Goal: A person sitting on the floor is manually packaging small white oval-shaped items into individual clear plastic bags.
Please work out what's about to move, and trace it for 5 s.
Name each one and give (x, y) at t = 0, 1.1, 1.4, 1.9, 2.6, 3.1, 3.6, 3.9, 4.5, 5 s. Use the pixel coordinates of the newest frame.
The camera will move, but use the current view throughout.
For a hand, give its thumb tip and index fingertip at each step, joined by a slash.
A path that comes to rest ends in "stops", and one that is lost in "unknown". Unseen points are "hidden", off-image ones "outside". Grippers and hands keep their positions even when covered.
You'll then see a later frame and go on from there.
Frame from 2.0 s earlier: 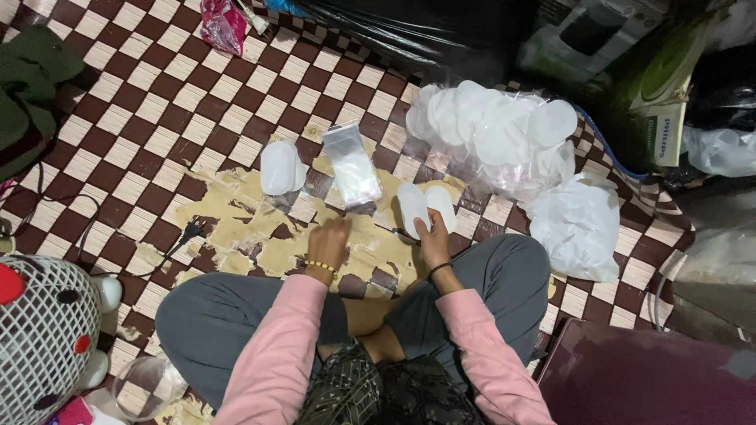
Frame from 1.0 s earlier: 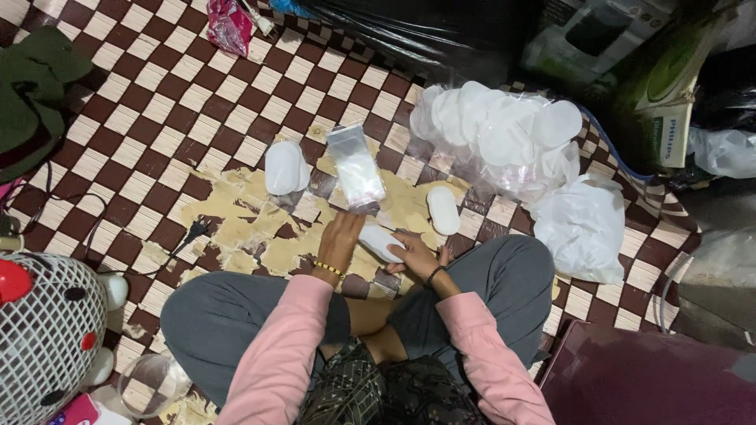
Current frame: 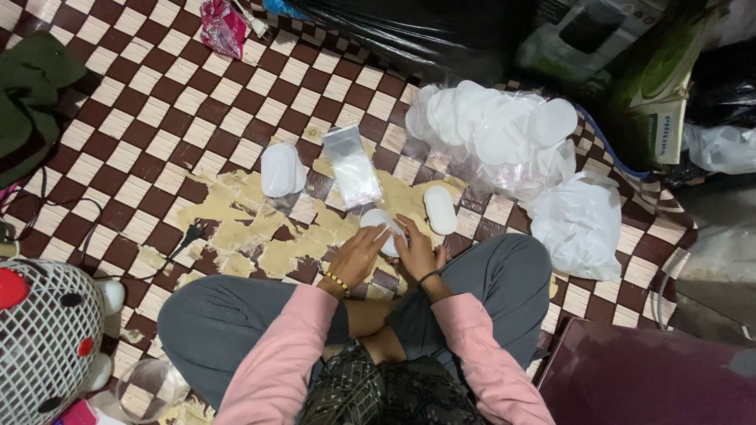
white oval pads: (382, 230) (361, 224) (360, 224) (358, 221) (374, 233) (382, 241) (386, 259) (383, 261) (391, 250) (385, 229)
clear plastic bag: (376, 224) (355, 223) (354, 222) (353, 220) (373, 231) (384, 251) (387, 261) (384, 264) (392, 257) (385, 237)
left hand: (372, 249)/(390, 231) (344, 220)/(335, 213) (351, 224)/(341, 211) (365, 224)/(352, 238) (378, 242)/(371, 229) (376, 241)/(368, 221) (379, 238)/(371, 222) (373, 236)/(368, 220) (392, 255)/(379, 224) (387, 250)/(369, 222)
right hand: (398, 235)/(399, 216) (392, 235)/(395, 234) (392, 235)/(391, 232) (391, 235)/(389, 231) (389, 227)/(396, 214) (388, 234)/(391, 223) (386, 234)/(389, 223) (382, 239)/(389, 217) (399, 226)/(409, 208) (391, 233)/(400, 216)

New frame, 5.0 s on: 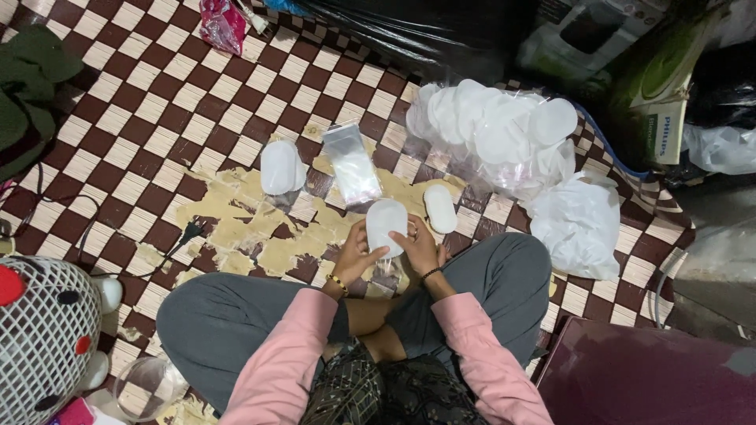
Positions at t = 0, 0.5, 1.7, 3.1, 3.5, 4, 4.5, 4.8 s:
white oval pads: (386, 228) (385, 228) (322, 177) (283, 163) stops
clear plastic bag: (386, 236) (386, 224) (322, 182) (286, 170) stops
left hand: (388, 249)/(371, 221) (370, 236)/(362, 219) (326, 200)/(312, 201) (365, 224)/(369, 221) (364, 225)/(365, 224) (370, 229)/(371, 230) stops
right hand: (392, 232)/(401, 215) (383, 241)/(393, 226) (393, 228)/(405, 212) (464, 217)/(469, 209) (466, 209)/(463, 209) (441, 210)/(436, 210) (443, 209)/(439, 210) (445, 209)/(443, 211)

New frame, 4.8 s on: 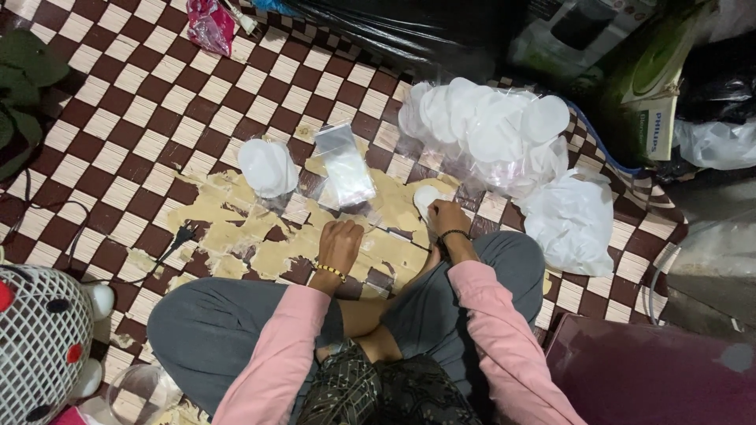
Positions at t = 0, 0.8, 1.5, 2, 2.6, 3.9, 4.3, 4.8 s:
white oval pads: (426, 199) (392, 210) (385, 234) (385, 235) (384, 237) (382, 224) (418, 200) (413, 202)
left hand: (361, 234)/(361, 233) (378, 235)/(369, 206) (372, 234)/(376, 221) (373, 233)/(376, 221) (375, 235)/(375, 217) (355, 229)/(350, 220) (357, 233)/(354, 227) (349, 225)/(347, 222)
right hand: (434, 209)/(432, 210) (401, 223)/(401, 216) (383, 237)/(379, 230) (384, 237)/(380, 229) (384, 238)/(380, 233) (394, 227)/(399, 204) (415, 218)/(417, 204) (425, 214)/(423, 206)

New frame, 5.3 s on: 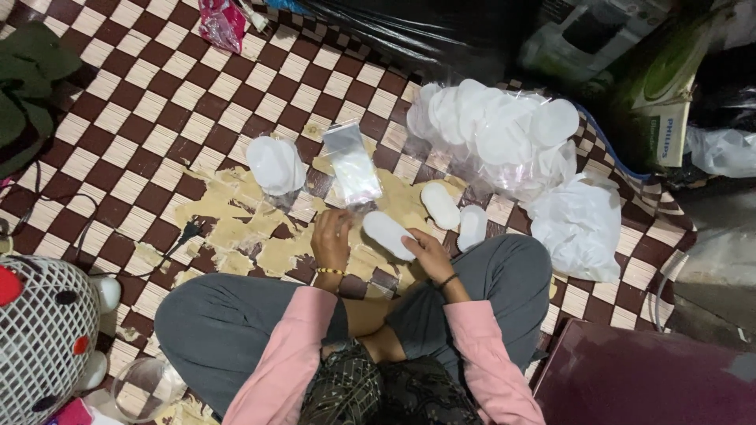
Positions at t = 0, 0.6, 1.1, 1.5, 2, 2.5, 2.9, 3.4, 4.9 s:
white oval pads: (389, 235) (409, 244) (412, 244) (414, 245) (417, 236) (415, 239) (416, 238) (411, 242) (432, 219)
clear plastic bag: (352, 222) (373, 228) (374, 230) (378, 231) (374, 223) (376, 221) (377, 221) (366, 221) (346, 132)
left hand: (350, 223)/(349, 216) (370, 234)/(381, 231) (368, 231)/(376, 229) (374, 233)/(377, 232) (372, 229)/(376, 223) (377, 231)/(385, 221) (375, 240)/(393, 223) (390, 250)/(388, 225) (328, 156)/(334, 154)
right hand: (406, 240)/(400, 234) (428, 246)/(422, 247) (433, 246)/(428, 245) (430, 245)/(424, 247) (435, 236)/(431, 237) (429, 237)/(423, 240) (432, 237)/(429, 239) (431, 238)/(428, 232) (451, 226)/(449, 216)

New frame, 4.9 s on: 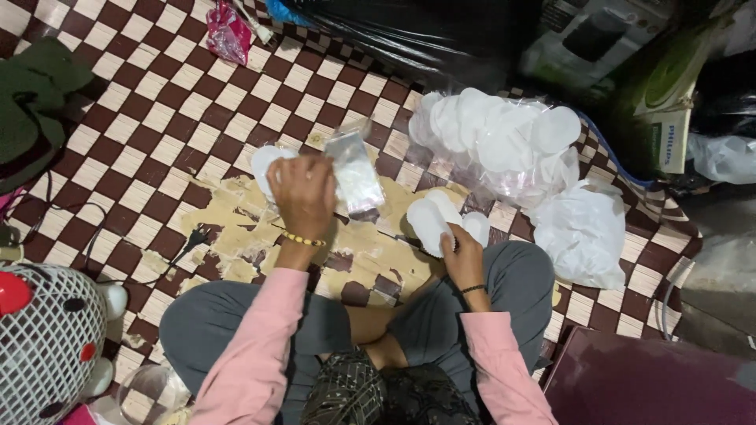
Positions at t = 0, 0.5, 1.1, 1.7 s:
white oval pads: (430, 227) (394, 244) (388, 244) (384, 252)
clear plastic bag: (345, 142) (351, 222) stops
left hand: (328, 165)/(332, 163) (342, 230)/(346, 228) (341, 226)/(344, 225) (338, 229)/(333, 211)
right hand: (448, 233)/(447, 224) (415, 246)/(411, 237) (411, 248)/(405, 240) (399, 260)/(401, 251)

